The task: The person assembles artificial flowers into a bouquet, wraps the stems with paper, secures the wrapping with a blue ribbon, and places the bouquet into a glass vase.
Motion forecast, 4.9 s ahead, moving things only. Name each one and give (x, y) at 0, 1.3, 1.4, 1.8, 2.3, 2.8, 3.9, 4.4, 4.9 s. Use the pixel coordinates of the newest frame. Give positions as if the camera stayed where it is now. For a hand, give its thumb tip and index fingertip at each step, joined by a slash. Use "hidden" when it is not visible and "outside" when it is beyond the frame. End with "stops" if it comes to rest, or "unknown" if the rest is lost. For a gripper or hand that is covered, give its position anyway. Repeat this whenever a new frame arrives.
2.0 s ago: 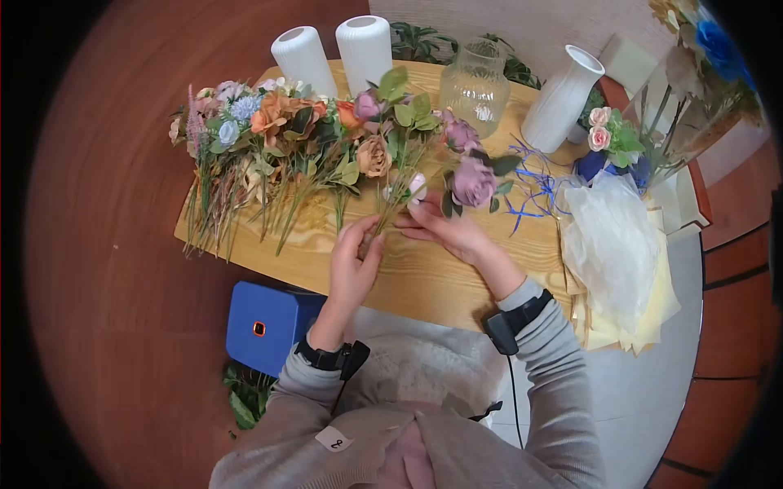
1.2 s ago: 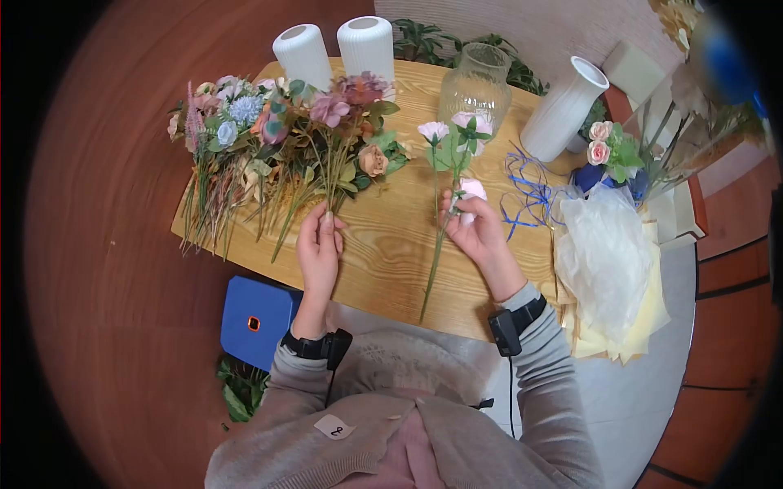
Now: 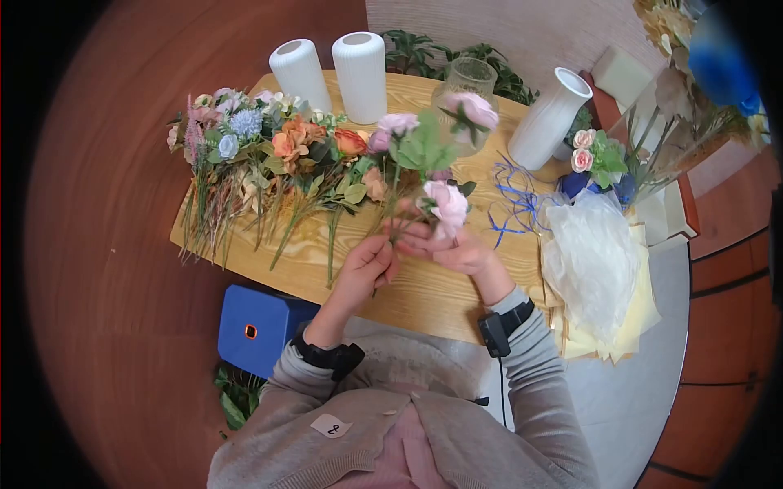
pale pink rose stem: (428, 165) (458, 199) (457, 197) (455, 196) (455, 197) (460, 192) (444, 181) (397, 147) (516, 197)
orange and tan rose bunch: (321, 165) (288, 151) (292, 151) (297, 190) (299, 198) (301, 167) (195, 199) (209, 192) (390, 188)
left hand: (387, 246)/(397, 249) (294, 218)/(290, 205) (297, 219)/(293, 204) (295, 234)/(297, 223) (292, 239)/(300, 238) (302, 229)/(310, 236) (225, 247)/(237, 250) (238, 248)/(246, 256) (365, 249)/(361, 227)
right hand: (438, 251)/(414, 196) (404, 237)/(388, 224) (404, 238)/(388, 224) (403, 237)/(387, 230) (403, 239)/(388, 235) (408, 237)/(396, 232) (397, 240)/(401, 223) (352, 193)/(352, 192) (464, 215)/(459, 214)

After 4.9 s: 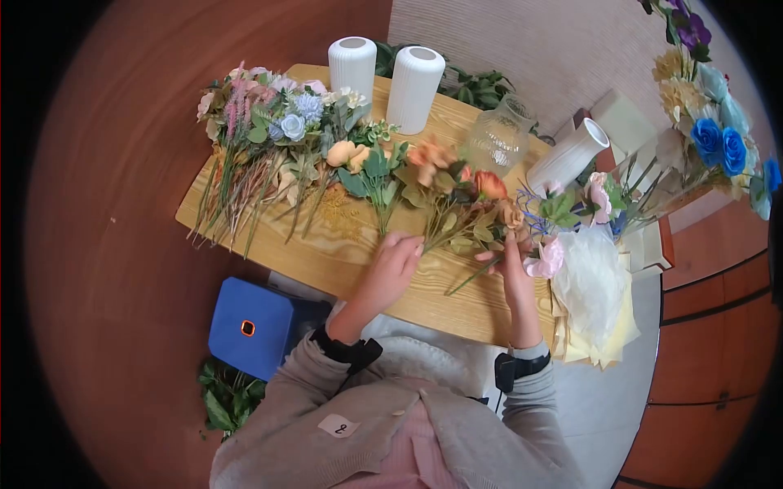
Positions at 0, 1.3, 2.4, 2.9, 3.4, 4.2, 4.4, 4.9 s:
pale pink rose stem: (553, 222) (581, 137) (543, 236) (514, 208) (455, 196) (429, 181) (439, 192) (148, 88)
orange and tan rose bunch: (462, 202) (442, 126) (396, 175) stops
peach peony bunch: (371, 174) (248, 165) (467, 205) (280, 168) (433, 192) (465, 209) (460, 209) (480, 196)
left hand: (420, 253)/(418, 233) (277, 243)/(261, 226) (426, 269)/(429, 252) (318, 244)/(312, 231) (385, 254)/(381, 228) (395, 264)/(387, 238) (381, 262)/(378, 242) (170, 155)/(174, 145)
right hand: (511, 232)/(503, 231) (492, 123)/(509, 112) (446, 264)/(461, 237) (453, 238)/(446, 220) (396, 254)/(378, 245) (406, 235)/(411, 210) (394, 243)/(399, 220) (420, 232)/(418, 210)

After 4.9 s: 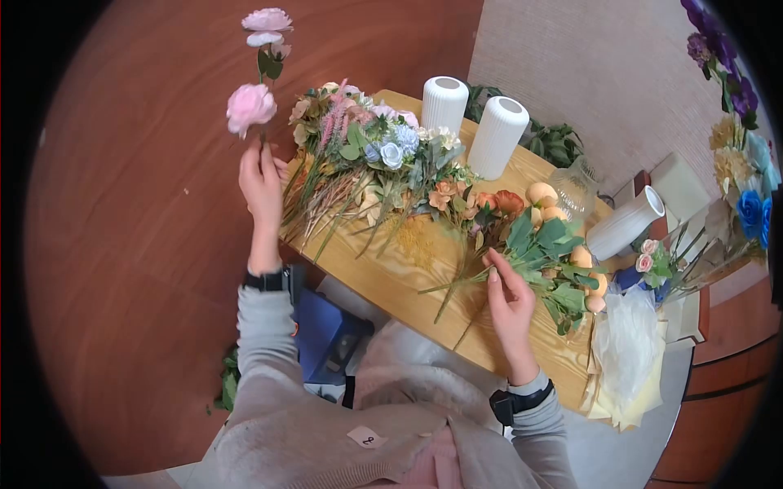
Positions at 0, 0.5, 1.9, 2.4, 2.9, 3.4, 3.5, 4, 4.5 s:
pale pink rose stem: (259, 79) (290, 119) (303, 115) stops
peach peony bunch: (551, 251) (551, 247) (576, 186) (571, 188) (563, 199) (565, 194) (559, 194) (547, 219) (520, 197)
light blue flower bunch: (394, 147) (394, 147) (382, 139) (387, 159) (512, 205) (529, 205) (522, 208) (500, 232) (498, 227)
left hand: (266, 149)/(270, 140) (279, 156)/(274, 150) (378, 205)/(372, 199) (413, 226)/(410, 218) (476, 267)/(472, 245) (496, 270)/(493, 256) (498, 275)/(493, 255) (484, 292)/(476, 265) (487, 289)/(493, 282)
right hand: (493, 274)/(494, 254) (505, 281)/(503, 269) (536, 223)/(536, 204) (526, 224)/(529, 204) (483, 276)/(485, 253) (488, 260)/(487, 245) (483, 267)/(482, 257) (480, 267)/(478, 258) (480, 273)/(477, 269)

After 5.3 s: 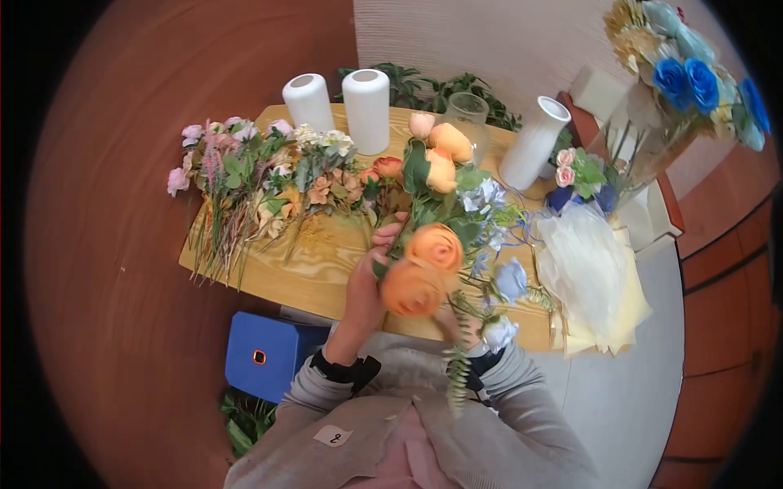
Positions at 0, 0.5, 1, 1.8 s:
peach peony bunch: (428, 214) (443, 249) (451, 264) (461, 241)
light blue flower bunch: (489, 244) (502, 274) (506, 291) (498, 271)
left hand: (384, 263)/(384, 261) (416, 283)/(420, 266) (419, 283)/(419, 269) (331, 256)/(331, 249)
right hand: (392, 266)/(386, 244) (430, 305)/(436, 285) (434, 269)/(447, 244) (441, 274)/(457, 250)

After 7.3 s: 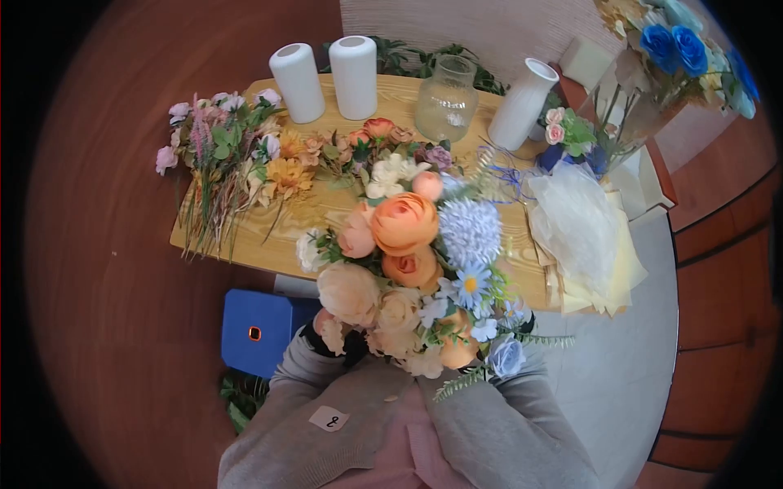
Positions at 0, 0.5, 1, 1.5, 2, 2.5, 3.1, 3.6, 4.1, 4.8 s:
purple rose bunch: (431, 163) (431, 163) (431, 163) (431, 163) (431, 163) (385, 162) (366, 159) (371, 155) stops
orange and tan rose bunch: (365, 150) (365, 150) (365, 150) (365, 150) (365, 150) (337, 151) (323, 144) (322, 126) stops
peach peony bunch: (410, 257) (401, 243) (385, 224) (418, 207) (575, 187) (550, 186) (496, 188) (437, 202) (424, 239) (388, 211)
light blue flower bunch: (475, 279) (465, 248) (440, 217) (469, 188) (599, 173) (590, 171) (551, 169) (482, 162) (464, 202) (410, 158)
cream and white flower bunch: (367, 287) (360, 283) (344, 264) (383, 249) (531, 190) (494, 199) (451, 216) (411, 255) (398, 295) (337, 243)
left hand: (388, 258)/(390, 232) (376, 280)/(370, 250) (392, 258)/(380, 229) (412, 254)/(402, 227) (401, 238)/(386, 204) (349, 204)/(347, 183) (330, 207)/(326, 177) (391, 252)/(410, 224) (374, 275)/(391, 251) (365, 254)/(374, 235)

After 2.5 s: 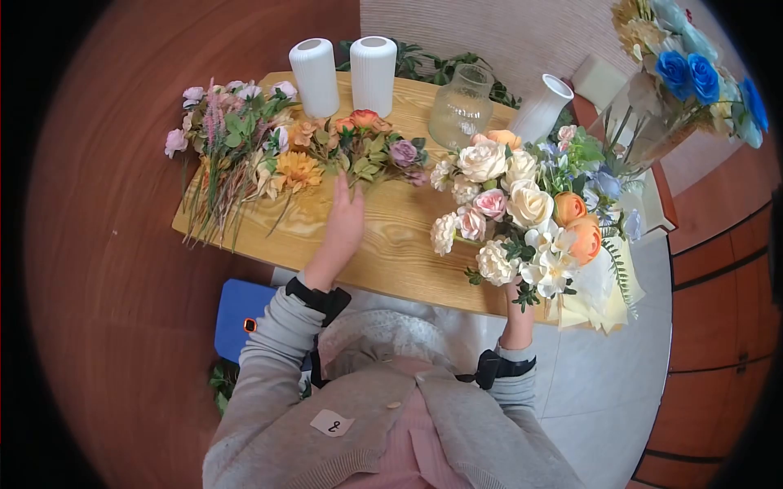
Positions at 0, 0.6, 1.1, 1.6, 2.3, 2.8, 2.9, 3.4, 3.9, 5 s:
purple rose bunch: (398, 165) (379, 160) stops
orange and tan rose bunch: (352, 149) (339, 141) (341, 123) stops
peach peony bunch: (557, 202) (504, 199) (447, 208) (432, 244) (398, 214) (350, 178) (338, 177) (341, 186) (338, 184) (317, 174)
light blue flower bunch: (597, 189) (559, 185) (494, 173) (474, 211) (423, 163) (362, 139) (352, 135) (356, 142) (352, 143) (335, 135)
cream and white flower bunch: (502, 210) (457, 223) (417, 259) (402, 298) (345, 241) (300, 212) (292, 212) (294, 217) (291, 215) (271, 213)
sheer white wrapping sheet: (597, 271) (597, 271) (597, 271) (597, 271) (597, 271) (597, 271) (597, 271) (586, 230) (587, 236) (622, 214)
left hand: (357, 203)/(357, 182) (338, 205)/(337, 175) (398, 255)/(418, 228) (380, 276)/(398, 254) (371, 255)/(381, 236) (378, 224)/(372, 209) (372, 225)/(365, 208) (370, 235)/(362, 219) (365, 230)/(362, 216) (351, 225)/(350, 211)
right hand: (488, 238)/(490, 220) (483, 254)/(487, 239) unknown

